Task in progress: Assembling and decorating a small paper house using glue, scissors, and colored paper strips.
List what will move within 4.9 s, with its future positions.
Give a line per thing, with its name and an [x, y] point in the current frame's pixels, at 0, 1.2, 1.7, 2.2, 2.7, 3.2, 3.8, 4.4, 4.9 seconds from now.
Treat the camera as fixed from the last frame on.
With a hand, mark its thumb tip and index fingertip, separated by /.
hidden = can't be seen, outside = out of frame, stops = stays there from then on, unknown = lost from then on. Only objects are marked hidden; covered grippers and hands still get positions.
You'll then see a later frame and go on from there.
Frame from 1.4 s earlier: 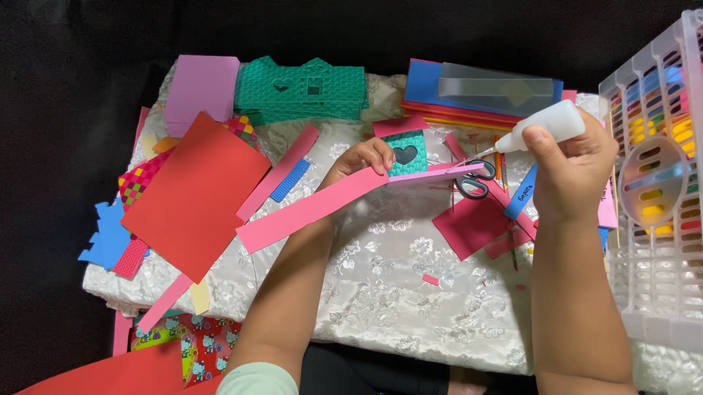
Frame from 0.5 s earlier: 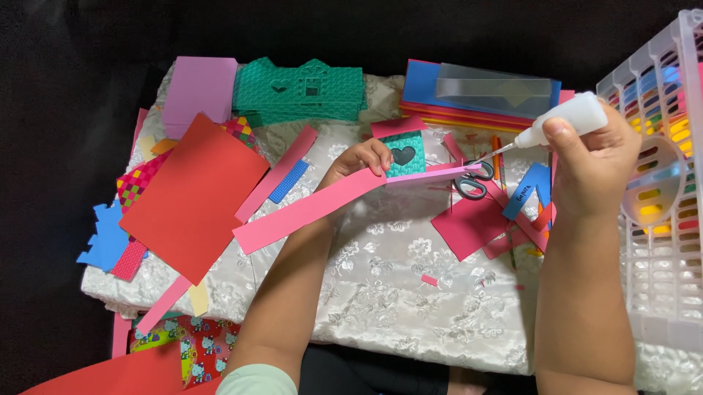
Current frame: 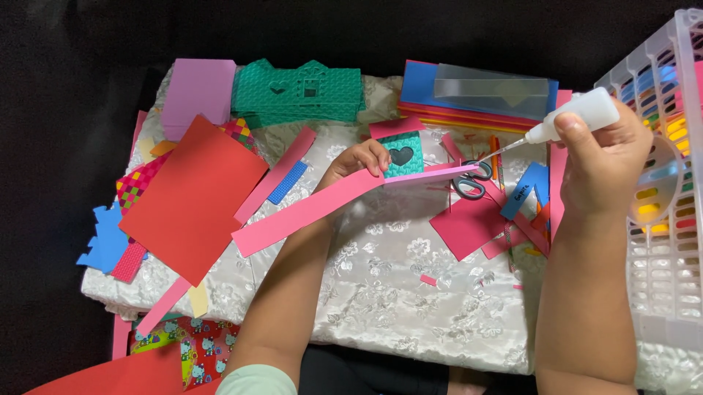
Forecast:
white glue bottle: [578, 116] [532, 134] [524, 147] hidden hidden hidden hidden hidden hidden
pink checkered paper strip: [308, 211] [336, 181] [443, 149] [465, 164] [467, 157] [465, 157] [462, 159] stops
left hand: [377, 180]/[373, 176] [378, 175]/[380, 169] [383, 174]/[387, 165] [388, 177]/[395, 167] [386, 177]/[390, 173] [390, 176]/[393, 173] [389, 179]/[402, 157] [390, 177]/[402, 163] [388, 178]/[408, 173]
right hand: [567, 123]/[572, 110] [540, 150]/[540, 116] [598, 126]/[605, 88] [502, 157]/[519, 106] [503, 155]/[525, 100] [503, 151]/[511, 120] [497, 154]/[498, 148] [495, 156]/[497, 149] [505, 168]/[481, 164]

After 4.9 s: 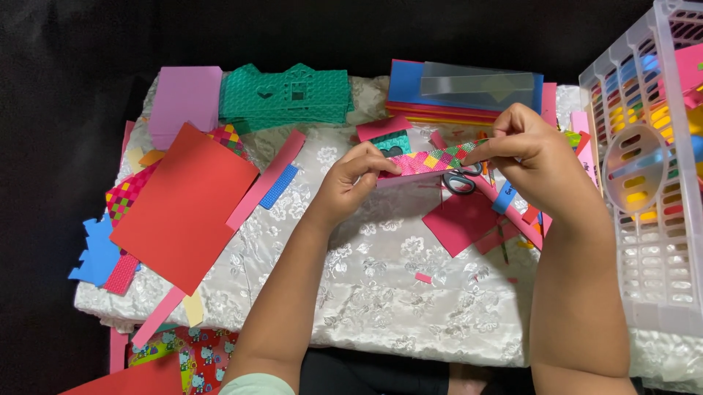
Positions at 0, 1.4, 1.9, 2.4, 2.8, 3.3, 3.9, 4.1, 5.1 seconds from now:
teal paper house with pink roof and base: [392, 148] [387, 151] [389, 152] [388, 154] [387, 154] [387, 157] [384, 156] [383, 156] [378, 154]
pink checkered paper strip: [446, 158] [447, 159] [439, 161] [428, 163] [425, 167] [439, 168] [427, 168] [425, 170] [375, 88]
left hand: [377, 178]/[396, 173] [402, 196]/[411, 181] [400, 198]/[410, 183] [401, 199]/[410, 183] [403, 200]/[413, 184] [401, 203]/[411, 188] [400, 201]/[408, 186] [401, 201]/[409, 187] [342, 161]/[327, 148]
right hand: [492, 163]/[468, 160] [510, 169]/[473, 164] [471, 181]/[452, 169] [446, 184]/[421, 169] [451, 192]/[431, 179] [501, 176]/[473, 168] [442, 192]/[420, 179] [455, 197]/[425, 182] [523, 143]/[504, 96]

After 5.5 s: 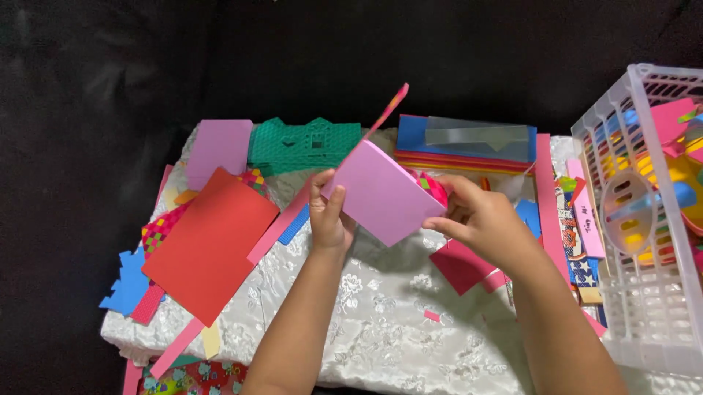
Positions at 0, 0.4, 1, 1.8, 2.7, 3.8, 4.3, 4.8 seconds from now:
teal paper house with pink roof and base: [384, 193] [422, 186] [434, 205] [428, 193] [399, 182] [389, 178] stops
pink checkered paper strip: [370, 132] [362, 209] [401, 232] [403, 245] [379, 205] [351, 196] [348, 198] [354, 201]
black-handled scissors: [453, 220] [453, 220] hidden hidden [447, 218] [430, 204] stops
left hand: [343, 187]/[332, 177] [353, 218]/[377, 207] [390, 241]/[384, 236] [400, 250]/[391, 245] [375, 212]/[371, 213] [342, 196]/[340, 207] [337, 197]/[342, 207] [343, 202]/[342, 213]
right hand: [433, 224]/[432, 182] [455, 223]/[451, 188] [466, 241]/[470, 217] [467, 236]/[467, 219] [456, 214]/[457, 207] [427, 217]/[445, 212] stops

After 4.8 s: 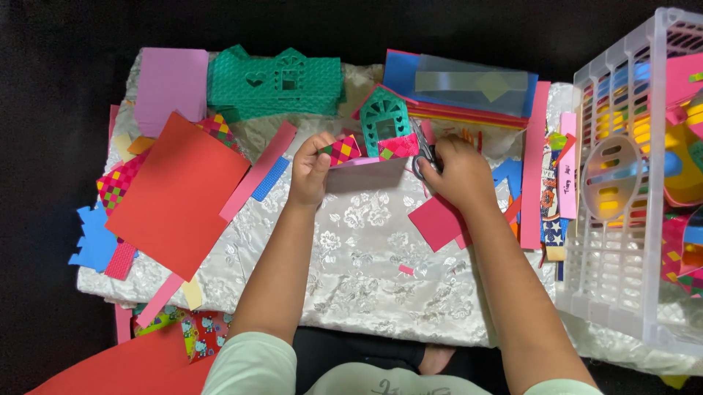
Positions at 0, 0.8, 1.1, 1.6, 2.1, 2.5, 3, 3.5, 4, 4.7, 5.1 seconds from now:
teal paper house with pink roof and base: [383, 128] [391, 148] [397, 149] [390, 142] [396, 144] [400, 145] [403, 145] [400, 144] stops
pink checkered paper strip: [339, 150] [368, 172] [378, 182] [377, 164] [375, 170] [379, 180] [381, 183] [381, 184] [380, 185] [375, 183] [373, 189]
black-handled scissors: [425, 153] [465, 156] [467, 189] [411, 207] [415, 210] [406, 219] [403, 222] stops
left hand: [327, 152]/[326, 163] [361, 175]/[356, 186] [372, 187]/[367, 190] [359, 164]/[367, 175] [359, 180]/[359, 186] [368, 184]/[364, 192] [371, 192]/[375, 176] [371, 189]/[378, 176] [371, 189]/[376, 176] [366, 187]/[372, 175] [368, 191]/[376, 181]
right hand: [418, 164]/[441, 160] [467, 164]/[478, 150] [461, 196]/[462, 183] [405, 221]/[410, 204] [415, 226]/[401, 214] [400, 234]/[398, 229] [396, 236]/[394, 231] [395, 236]/[395, 232] stops

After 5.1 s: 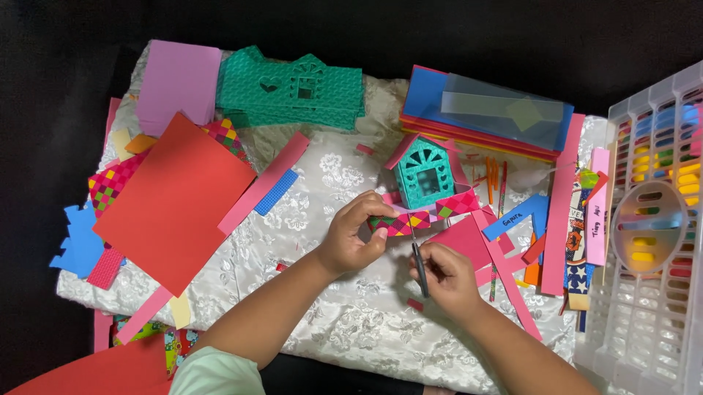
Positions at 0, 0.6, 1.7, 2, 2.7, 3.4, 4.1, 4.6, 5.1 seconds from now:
teal paper house with pink roof and base: [424, 179] [423, 178] [425, 175] [428, 186] [435, 177] [490, 208] [502, 218] [448, 198] [444, 196]
pink checkered paper strip: [393, 224] [391, 223] [382, 205] [388, 230] [386, 235] [388, 192] [394, 195] [392, 227] [397, 231]
black-handled scissors: [417, 258] [417, 257] [478, 200] [483, 190] stops
small checkered paper scrap: [420, 219] [420, 219] hidden hidden [388, 167] [418, 203] hidden hidden hidden
left hand: [388, 225]/[397, 215] [389, 226]/[397, 213] [374, 211]/[383, 194] [384, 230]/[392, 219] [383, 238]/[400, 234] [386, 230]/[393, 223] [372, 243]/[402, 246] [391, 240]/[382, 208] [398, 240]/[404, 233]
right hand: [407, 271]/[414, 270] [409, 269]/[415, 269] [484, 207]/[488, 197] [467, 235]/[475, 194] [454, 243]/[473, 231] [478, 245]/[482, 242] [470, 251]/[480, 241] [467, 259]/[479, 229] [479, 244]/[483, 211]

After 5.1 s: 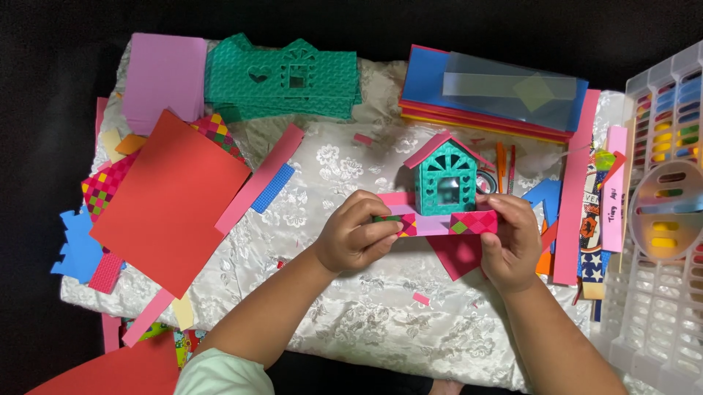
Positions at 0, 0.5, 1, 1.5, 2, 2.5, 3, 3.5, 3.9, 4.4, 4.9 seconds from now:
white glue bottle: [542, 159] [542, 159] [542, 159] [542, 159] [542, 159] [542, 159] [542, 159] [542, 159] [542, 159] [544, 166] [540, 176]
teal paper house with pink roof and base: [445, 187] [442, 184] [431, 168] [429, 171] [438, 182] [440, 184] [441, 183] [441, 184] [441, 182] [441, 173] [436, 173]
pink checkered paper strip: [395, 225] [395, 224] [377, 196] [378, 199] [399, 220] [401, 220] [399, 223] [400, 223] [400, 219] [401, 210] [398, 205]
left hand: [397, 235]/[403, 227] [400, 238]/[399, 228] [386, 208]/[380, 191] [386, 211]/[381, 195] [405, 236]/[402, 218] [400, 235]/[402, 227] [400, 237]/[404, 234] [402, 240]/[407, 237] [403, 235]/[408, 234] [407, 229]/[406, 227] [406, 228]/[409, 221]
right hand: [482, 237]/[487, 200] [486, 231]/[489, 195] [466, 200]/[474, 196] [483, 205]/[496, 188] [470, 226]/[467, 208] [472, 217]/[466, 208] [475, 216]/[468, 208] [476, 213]/[467, 207] [476, 213]/[468, 206] [540, 179]/[548, 165] [547, 178]/[554, 153]

